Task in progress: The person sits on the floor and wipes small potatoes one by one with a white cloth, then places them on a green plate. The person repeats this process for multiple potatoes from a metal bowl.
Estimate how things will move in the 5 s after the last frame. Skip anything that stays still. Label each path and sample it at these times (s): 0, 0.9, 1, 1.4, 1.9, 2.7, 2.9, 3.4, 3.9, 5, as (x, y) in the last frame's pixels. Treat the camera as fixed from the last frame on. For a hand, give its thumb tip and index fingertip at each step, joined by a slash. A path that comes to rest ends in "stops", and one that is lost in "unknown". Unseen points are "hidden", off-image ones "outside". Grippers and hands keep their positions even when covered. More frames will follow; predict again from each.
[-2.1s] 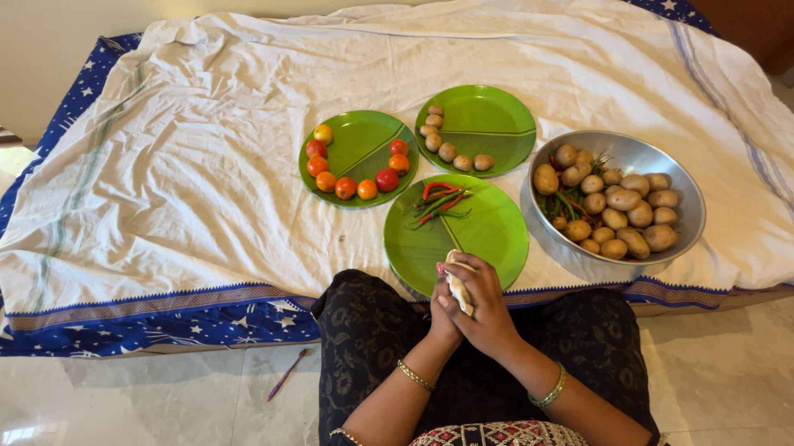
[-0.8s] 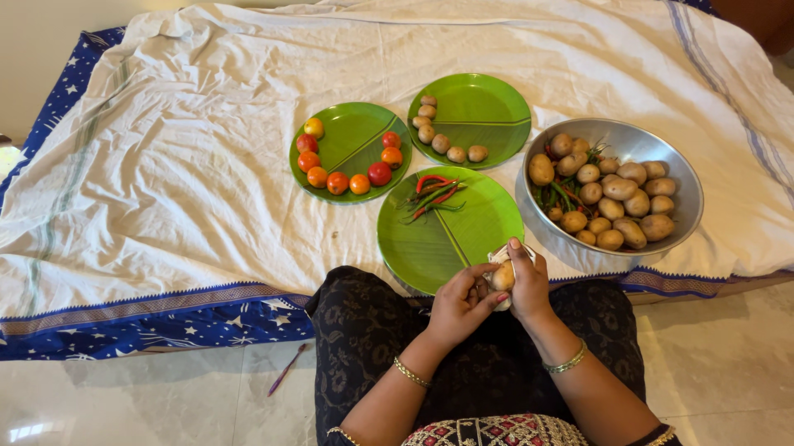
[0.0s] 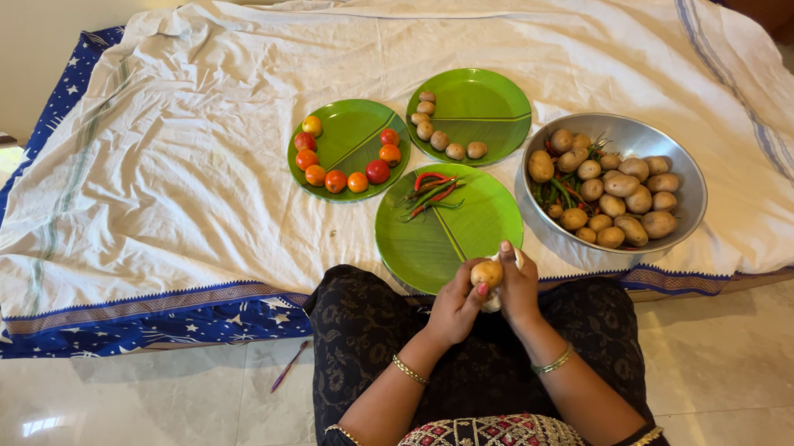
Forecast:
small oval tan potato: (486, 274) (473, 263) (472, 261) (483, 267) (482, 273) (476, 273) (474, 268) (487, 268) stops
left hand: (487, 283)/(486, 260) (483, 279)/(468, 257) (483, 277)/(466, 254) (481, 285)/(472, 254) (493, 291)/(480, 252) (489, 288)/(474, 251) (485, 284)/(465, 244) (483, 286)/(480, 247) stops
right hand: (507, 244)/(495, 263) (491, 256)/(476, 262) (491, 255)/(477, 259) (490, 259)/(479, 254) (499, 254)/(487, 264) (488, 263)/(479, 261) (489, 259)/(485, 254) (501, 258)/(485, 258) (498, 260)/(488, 254) (495, 255)/(484, 251)

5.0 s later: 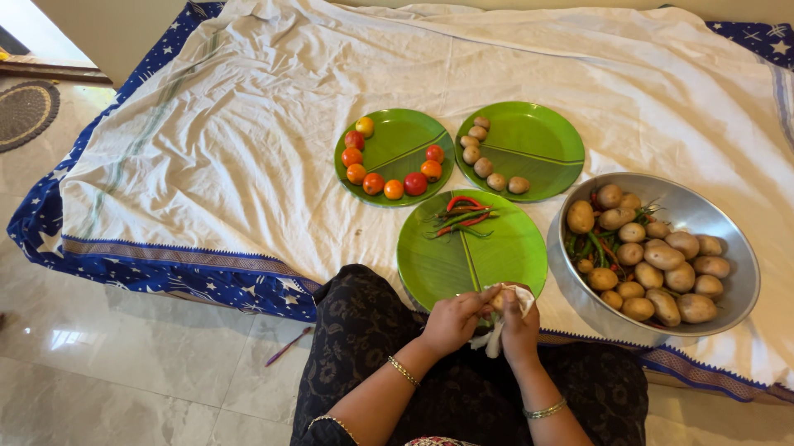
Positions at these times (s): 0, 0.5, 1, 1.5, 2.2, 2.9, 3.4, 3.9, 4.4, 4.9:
white wiping cloth: (506, 317) (512, 316) (507, 317) (502, 307) (509, 311) (505, 314) (501, 315) (501, 312) (499, 316) (488, 309)
small oval tan potato: (501, 300) (493, 303) (498, 299) (484, 298) (490, 302) (485, 299) (489, 300) (484, 297) (481, 306) (473, 295)
left hand: (480, 314)/(499, 284) (500, 324)/(495, 281) (495, 316)/(494, 280) (479, 297)/(483, 278) (495, 315)/(488, 286) (496, 312)/(486, 278) (479, 294)/(486, 281) (477, 301)/(480, 274) (474, 309)/(487, 287) (476, 323)/(477, 283)
right hand: (510, 293)/(501, 287) (513, 291)/(501, 288) (514, 295)/(497, 289) (482, 307)/(490, 286) (509, 294)/(500, 288) (502, 295)/(495, 288) (493, 305)/(492, 286) (499, 301)/(497, 284) (500, 289)/(489, 294) (474, 289)/(472, 283)

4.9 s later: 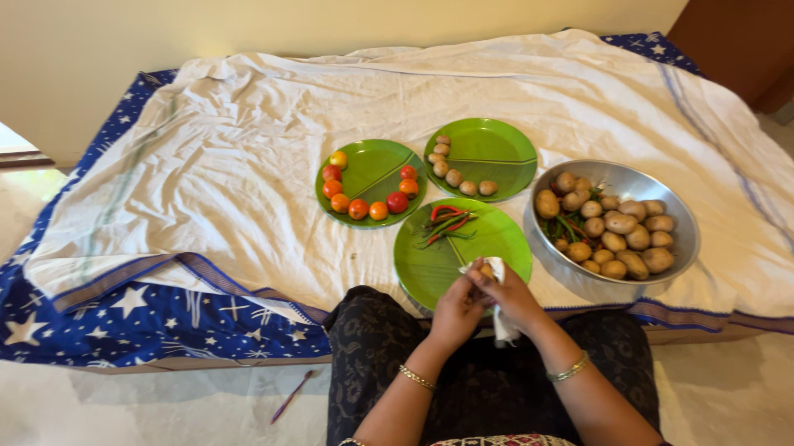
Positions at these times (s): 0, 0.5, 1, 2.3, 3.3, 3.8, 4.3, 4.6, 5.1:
white wiping cloth: (496, 287) (498, 290) (488, 294) (503, 281) (495, 277) (507, 283) (515, 289) (509, 278) (533, 252)
small oval tan potato: (480, 278) (473, 283) (468, 276) (459, 275) (469, 279) (500, 276) (502, 283) (482, 276) (466, 277)
left hand: (490, 301)/(482, 265) (472, 280)/(474, 268) (469, 273)/(472, 267) (453, 270)/(458, 267) (454, 267)/(467, 269) (494, 297)/(494, 276) (505, 300)/(497, 271) (473, 279)/(478, 270) (468, 275)/(467, 272)
right hand: (481, 271)/(476, 270) (482, 270)/(481, 272) (478, 273)/(477, 275) (496, 275)/(502, 265) (488, 280)/(495, 253) (497, 276)/(498, 268) (515, 267)/(500, 280) (508, 275)/(508, 259) (519, 264)/(540, 234)

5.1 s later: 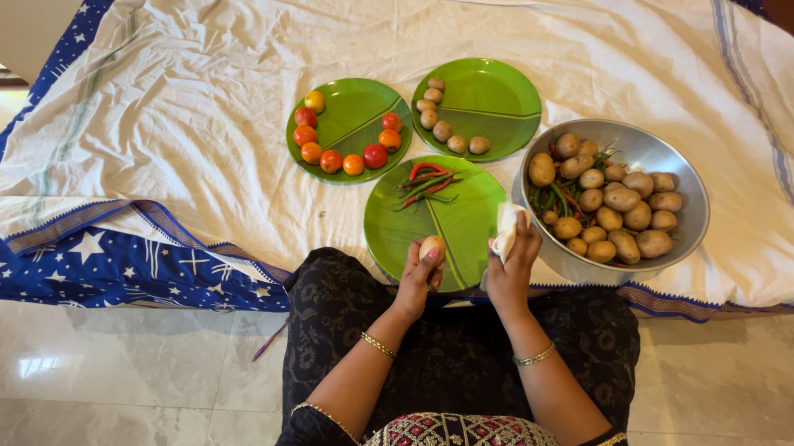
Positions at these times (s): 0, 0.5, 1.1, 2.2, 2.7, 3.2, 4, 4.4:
white wiping cloth: (506, 230) (455, 256) (484, 258) (499, 245) (495, 246) (497, 246) (494, 245) (498, 260)
small oval tan potato: (432, 249) (442, 260) (473, 260) (518, 131) (507, 131) (507, 131) (512, 131) (515, 130)
left hand: (432, 248)/(435, 243) (446, 260)/(447, 248) (477, 256)/(464, 252) (516, 147)/(506, 126) (507, 147)/(495, 130) (503, 151)/(494, 130) (535, 122)/(520, 99) (577, 156)/(581, 144)
right hand: (489, 242)/(518, 210) (443, 262)/(453, 244) (490, 244)/(476, 249) (511, 217)/(499, 223) stops

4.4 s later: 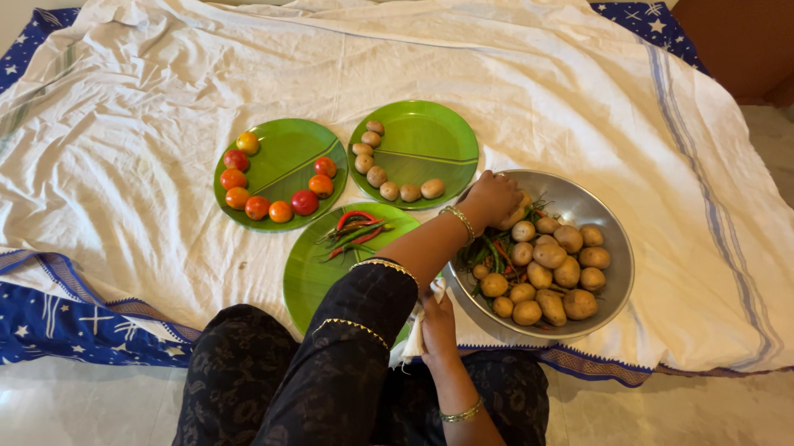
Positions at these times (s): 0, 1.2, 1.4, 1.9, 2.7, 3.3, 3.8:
white wiping cloth: (416, 328) (403, 317) (340, 325) (343, 319) (373, 327) (370, 337) (393, 336)
small round brown potato: hidden (362, 319) (358, 323) (348, 332) hidden hidden (349, 336)
left hand: (506, 214)/(512, 201) (347, 317)/(362, 299) (361, 326)/(361, 299) (357, 340)/(353, 311) (379, 329)/(375, 301) (360, 337)/(370, 311) (353, 309)/(350, 310)
right hand: (425, 284)/(417, 283) (405, 319)/(416, 291) (331, 358)/(340, 311) (346, 305)/(355, 274) (373, 313)/(389, 283) (399, 310)/(377, 285) (408, 315)/(397, 295)

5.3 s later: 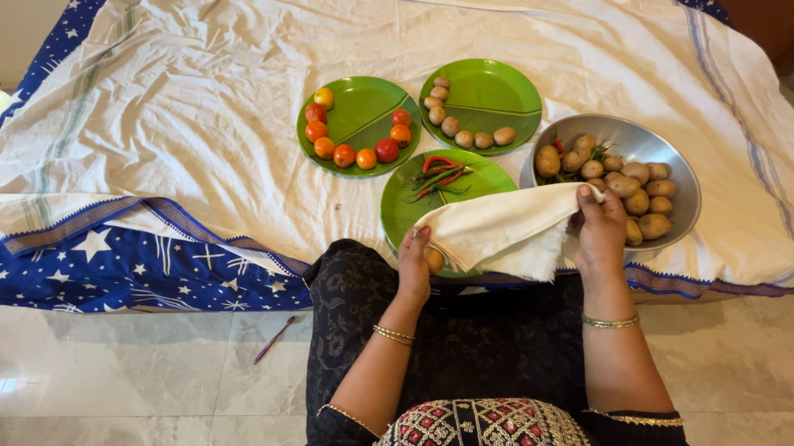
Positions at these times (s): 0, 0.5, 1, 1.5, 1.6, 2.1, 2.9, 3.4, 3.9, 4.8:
white wiping cloth: (506, 228) (474, 238) (453, 242) (459, 245) (456, 244) (455, 240) (476, 242) (459, 259) (426, 246) (477, 252)
small round brown potato: (432, 259) (431, 261) (432, 263) (427, 259) (430, 262) (426, 266) (429, 270) (431, 272) (451, 265) (486, 251)
left hand: (424, 230)/(432, 226) (425, 228)/(440, 221) (430, 231)/(442, 228) (427, 230)/(426, 236) (430, 233)/(431, 237) (422, 230)/(431, 241) (465, 270)/(470, 269) (432, 239)/(447, 238) (404, 237)/(417, 221) (491, 271)/(482, 242)
right hand: (583, 187)/(580, 187) (525, 219)/(527, 205) (465, 271)/(460, 250) (480, 235)/(485, 229) (464, 250)/(469, 242) (452, 271)/(454, 246) (496, 192)/(492, 195) (474, 249)/(478, 235) (431, 273)/(435, 253) (507, 230)/(485, 237)

